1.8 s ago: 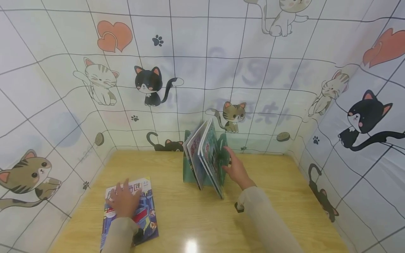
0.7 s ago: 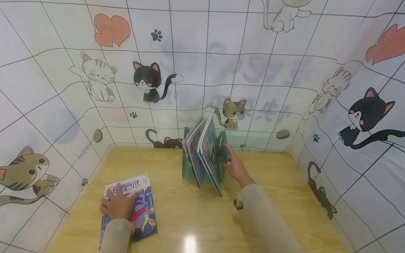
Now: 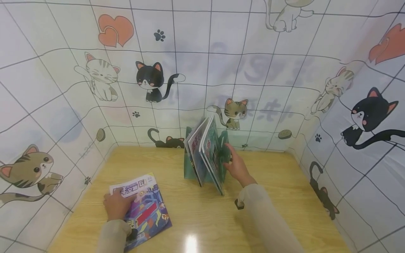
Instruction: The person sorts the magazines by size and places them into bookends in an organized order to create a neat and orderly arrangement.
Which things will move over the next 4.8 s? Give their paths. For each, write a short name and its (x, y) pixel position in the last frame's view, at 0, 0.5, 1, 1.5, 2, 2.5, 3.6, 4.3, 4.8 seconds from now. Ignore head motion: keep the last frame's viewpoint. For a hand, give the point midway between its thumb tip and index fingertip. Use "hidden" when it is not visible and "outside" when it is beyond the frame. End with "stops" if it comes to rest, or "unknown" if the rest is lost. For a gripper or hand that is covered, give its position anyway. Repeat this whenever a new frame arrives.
purple illustrated magazine: (141, 210) (149, 212) (157, 213) (159, 214) (159, 209) (161, 207) (170, 196) (179, 186) (183, 180)
left hand: (130, 194) (134, 192) (140, 194) (139, 193) (139, 190) (142, 187) (154, 174) (160, 169) (165, 171)

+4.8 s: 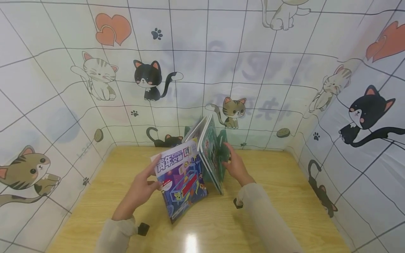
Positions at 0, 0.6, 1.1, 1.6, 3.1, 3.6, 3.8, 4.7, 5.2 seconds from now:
purple illustrated magazine: (181, 179) (183, 172) (185, 164) (189, 158) (193, 149) (195, 148) stops
left hand: (163, 170) (166, 168) (172, 162) (180, 157) (191, 143) stops

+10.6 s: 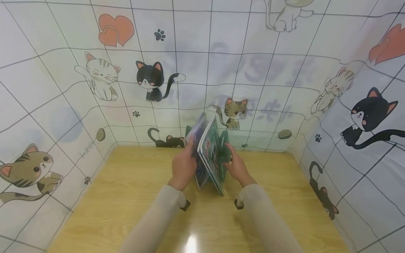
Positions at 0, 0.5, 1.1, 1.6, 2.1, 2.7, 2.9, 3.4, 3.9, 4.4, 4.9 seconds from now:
left hand: (194, 147) (194, 146) (192, 147) (197, 153) (196, 156) (194, 155) (193, 154) stops

